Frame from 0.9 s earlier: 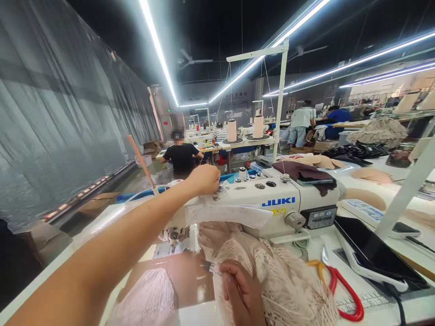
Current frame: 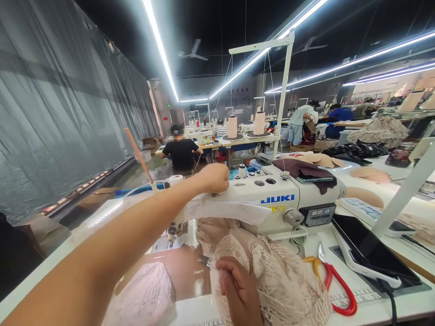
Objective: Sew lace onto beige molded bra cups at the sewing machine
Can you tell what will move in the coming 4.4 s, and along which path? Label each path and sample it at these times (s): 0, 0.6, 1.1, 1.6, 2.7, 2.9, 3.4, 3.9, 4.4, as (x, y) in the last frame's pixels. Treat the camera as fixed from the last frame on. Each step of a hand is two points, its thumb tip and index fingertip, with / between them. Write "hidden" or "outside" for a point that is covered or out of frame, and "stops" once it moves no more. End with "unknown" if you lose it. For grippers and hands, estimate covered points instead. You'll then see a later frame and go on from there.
small metal thread snips: (210, 263) (209, 262) (210, 261) (210, 260) (211, 259) (212, 259) (207, 262) (196, 268) (186, 269)
left hand: (223, 183)/(222, 188) (214, 180)/(215, 183) (208, 183)/(208, 187) (219, 189)/(216, 193) (221, 180)/(220, 184) (223, 187)/(219, 193) (232, 198)/(220, 187) (225, 211)/(218, 204) (131, 301)/(126, 300)
right hand: (226, 270)/(217, 268) (225, 271)/(216, 269) (226, 270)/(216, 269) (225, 273)/(216, 271) (226, 273)/(216, 273) (225, 273)/(216, 273) (222, 270)/(215, 269) (213, 271)/(210, 268) (174, 287)/(176, 277)

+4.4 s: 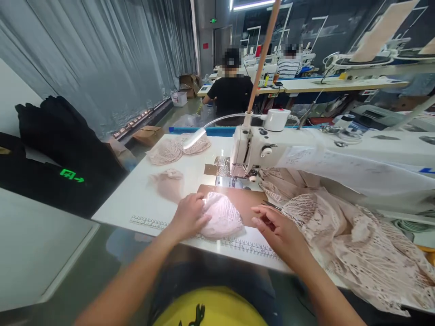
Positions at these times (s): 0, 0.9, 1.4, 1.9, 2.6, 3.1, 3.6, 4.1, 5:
beige lace-covered bra cup: (220, 216) (200, 222) (198, 231) (195, 226) (196, 226) (205, 208) (209, 218) (194, 243) (206, 226)
left hand: (209, 213)/(204, 212) (170, 210)/(170, 196) (203, 224)/(204, 224) (202, 213)/(194, 217) (203, 222)/(202, 214) (177, 217)/(199, 211) (196, 261)/(184, 266) (193, 244)/(194, 235) (209, 209)/(207, 214)
right hand: (255, 218)/(251, 210) (213, 211)/(216, 197) (210, 217)/(210, 206) (213, 220)/(212, 225) (203, 214)/(209, 220) (222, 198)/(227, 206) (229, 198)/(237, 207) (195, 237)/(200, 242) (216, 205)/(217, 209)

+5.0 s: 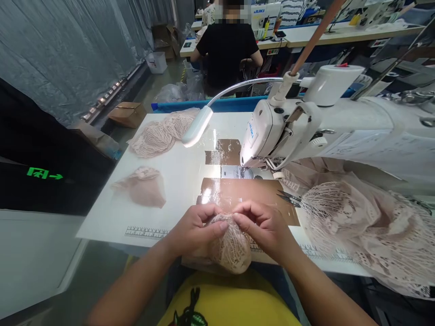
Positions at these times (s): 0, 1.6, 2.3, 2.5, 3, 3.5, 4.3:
beige lace-covered bra cup: (226, 244) (217, 181) (229, 202) (224, 188) (223, 178) (219, 176) (189, 184)
left hand: (227, 225)/(223, 227) (241, 190)/(238, 197) (241, 190)/(244, 187) (237, 185)/(244, 181) (233, 181)/(244, 176) (233, 180)/(240, 170) (141, 200)/(140, 188)
right hand: (235, 216)/(235, 218) (261, 187)/(255, 192) (254, 192)/(244, 190) (254, 189)/(242, 185) (256, 188)/(243, 183) (255, 190)/(241, 182) (251, 188)/(243, 184)

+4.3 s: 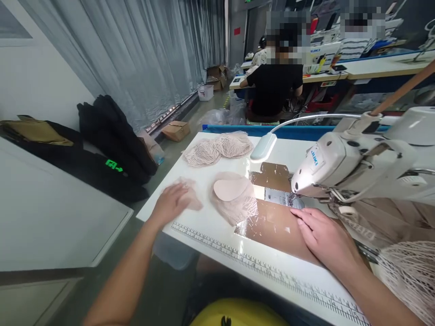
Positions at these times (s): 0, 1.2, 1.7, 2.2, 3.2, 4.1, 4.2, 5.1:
beige lace-covered bra cup: (234, 197) (234, 197) (235, 200) (199, 193) stops
beige lace-covered bra cup: (185, 195) (256, 264) (335, 322) (311, 265) outside (271, 299) (279, 293) (289, 319)
left hand: (190, 200)/(189, 190) (248, 261)/(238, 261) (252, 219)/(247, 205) (230, 256)/(233, 213) (259, 319)/(266, 270) (229, 244)/(254, 249) (227, 247)/(256, 250) (263, 315)/(263, 253)
right hand: (303, 219)/(291, 212) (267, 270)/(266, 259) (368, 315)/(342, 284) (308, 317)/(309, 318) (295, 322)/(299, 311) (314, 293)/(307, 296) (319, 288)/(312, 290) (304, 323)/(303, 323)

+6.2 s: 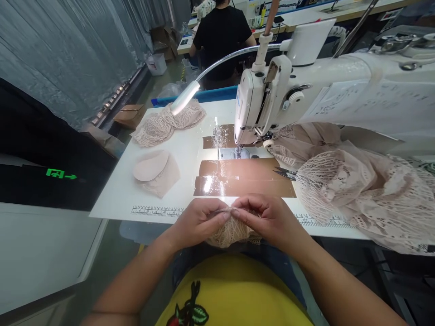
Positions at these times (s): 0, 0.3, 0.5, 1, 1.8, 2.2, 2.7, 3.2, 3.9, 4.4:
beige lace-covered bra cup: (231, 230) (235, 224) (236, 216) (176, 151) (215, 168) (216, 162) (215, 160) (218, 156) (215, 159) (223, 189)
left hand: (230, 215)/(233, 220) (232, 207)/(234, 213) (235, 199)/(231, 209) (179, 139)/(176, 150) unknown
right hand: (233, 211)/(231, 211) (236, 205)/(240, 213) (236, 196)/(241, 202) (262, 166)/(258, 170) (249, 170)/(240, 172) (252, 167)/(240, 163) (252, 168)/(239, 161) (253, 167)/(240, 161) (250, 167)/(240, 164) (249, 164)/(241, 166)

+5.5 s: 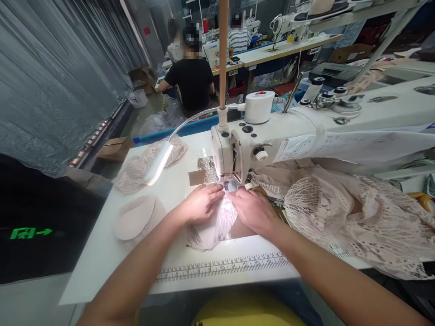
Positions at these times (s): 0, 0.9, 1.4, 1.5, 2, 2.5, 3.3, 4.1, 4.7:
beige lace-covered bra cup: (211, 219) (205, 217) (204, 216) (204, 216) (205, 216) (205, 217) (202, 201) (199, 197) (198, 191)
left hand: (213, 206)/(226, 195) (218, 217)/(222, 217) (227, 223)/(231, 221) (228, 223)/(231, 222) (223, 216)/(231, 207) (220, 214)/(229, 202) (215, 200)/(226, 188) (219, 205)/(229, 199) (215, 199)/(226, 191)
right hand: (238, 200)/(229, 200) (246, 223)/(235, 224) (252, 228)/(236, 224) (251, 226)/(236, 223) (253, 222)/(235, 217) (250, 220)/(237, 219) (241, 206)/(236, 209) (240, 203)/(231, 204) (239, 198)/(227, 194)

